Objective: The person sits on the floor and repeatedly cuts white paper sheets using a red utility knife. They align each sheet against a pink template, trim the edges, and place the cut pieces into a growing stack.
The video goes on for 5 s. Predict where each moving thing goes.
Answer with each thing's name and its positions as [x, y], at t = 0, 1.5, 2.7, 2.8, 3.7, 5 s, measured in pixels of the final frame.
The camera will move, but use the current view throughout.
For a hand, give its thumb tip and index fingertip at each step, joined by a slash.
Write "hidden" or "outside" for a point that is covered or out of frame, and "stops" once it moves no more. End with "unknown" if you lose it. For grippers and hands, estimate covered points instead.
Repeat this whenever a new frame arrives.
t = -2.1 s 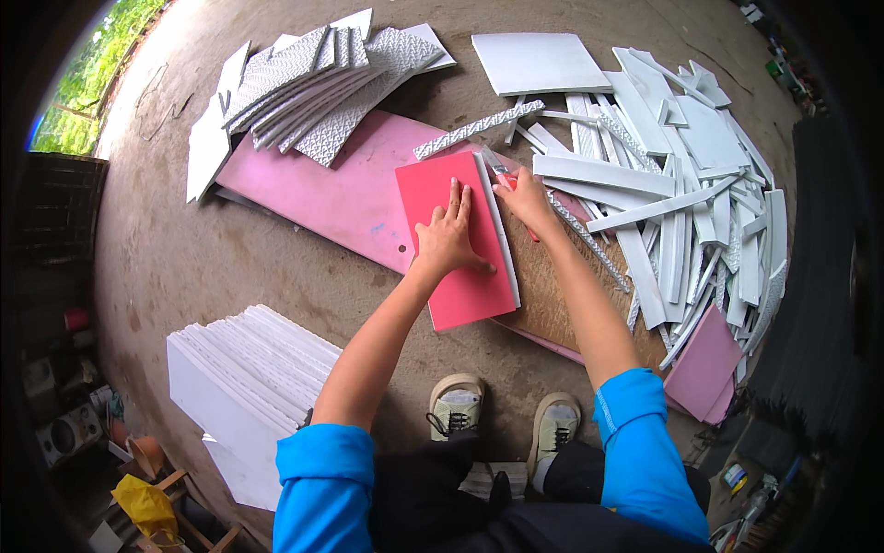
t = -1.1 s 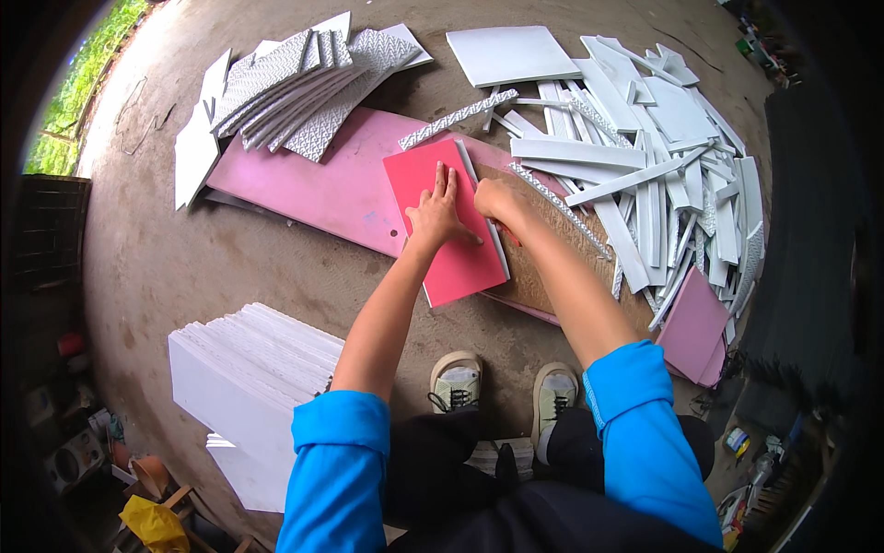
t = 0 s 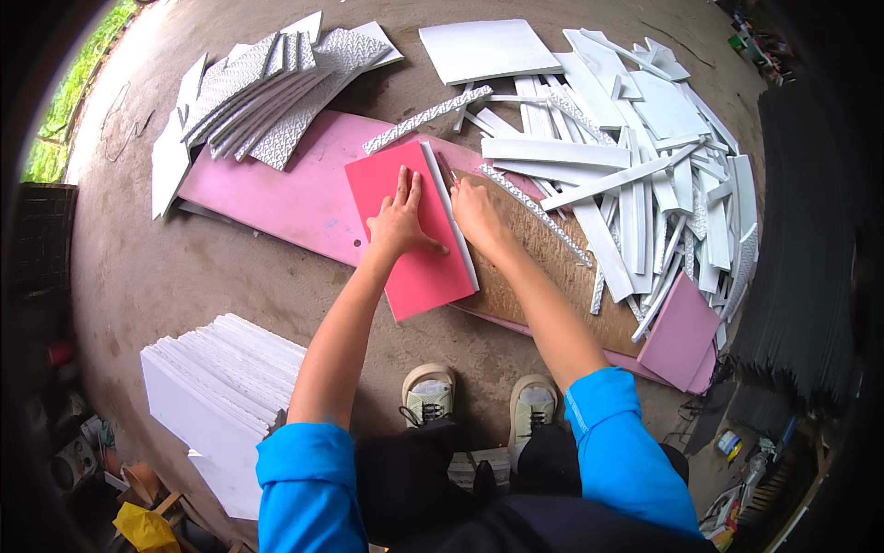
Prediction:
pink rectangular template: [410, 229] [409, 228] [345, 224] [334, 238] [350, 265] [350, 265]
white foam sheet: [450, 214] [450, 214] [430, 229] [448, 228] [522, 323] [533, 327]
red utility knife: [457, 187] [496, 315] [503, 210] [533, 202] [568, 258] [564, 263]
left hand: [440, 256]/[414, 173] [443, 249]/[411, 170] [387, 217]/[359, 194] [381, 189]/[348, 167] [510, 185]/[504, 153] [529, 175]/[519, 158]
right hand: [455, 189]/[464, 196] [490, 320]/[503, 319] [480, 216]/[497, 206] [507, 207]/[527, 196] [557, 236]/[568, 234] [559, 243]/[565, 240]

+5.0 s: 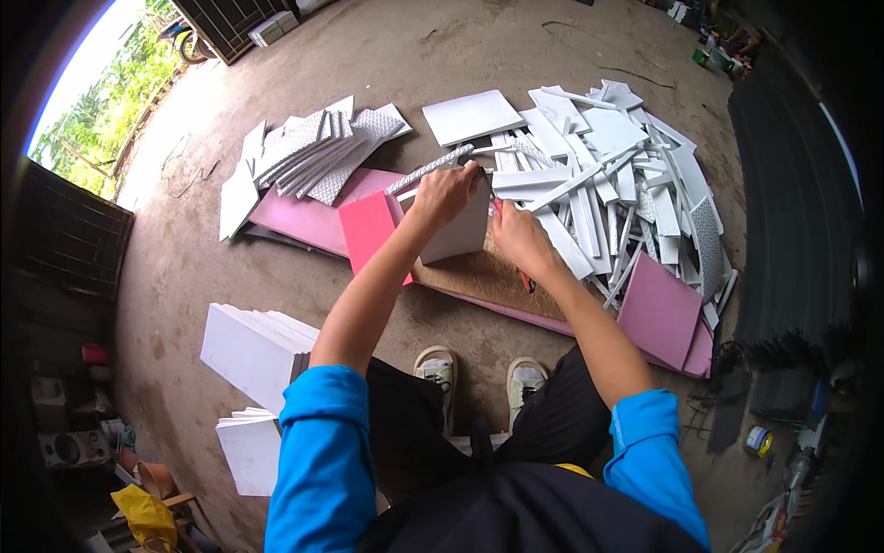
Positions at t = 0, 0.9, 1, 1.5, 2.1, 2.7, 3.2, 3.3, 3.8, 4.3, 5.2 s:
white foam sheet: [457, 225] [467, 231] [462, 225] [454, 218] [461, 220] [457, 205] [372, 221] [364, 232] [291, 256] [252, 355] [248, 362]
red utility knife: [506, 228] [517, 272] [510, 275] [491, 306] [562, 220] [611, 206] [473, 242] stops
left hand: [475, 179]/[470, 171] [478, 205]/[479, 186] [480, 201]/[486, 179] [483, 195]/[478, 189] [457, 171]/[441, 160] [405, 157]/[397, 159] [354, 260]/[345, 249] [352, 276]/[341, 264] [307, 318]/[284, 304] [280, 383]/[256, 394] [409, 285]/[403, 264]
right hand: [495, 212]/[506, 216] [492, 237]/[496, 238] [488, 241]/[489, 242] [481, 278]/[489, 275] [542, 218]/[551, 218] [593, 207]/[603, 211] [480, 256]/[486, 244] [476, 255]/[481, 243] [331, 250]/[335, 234] [279, 336]/[277, 305] [442, 279]/[441, 277]

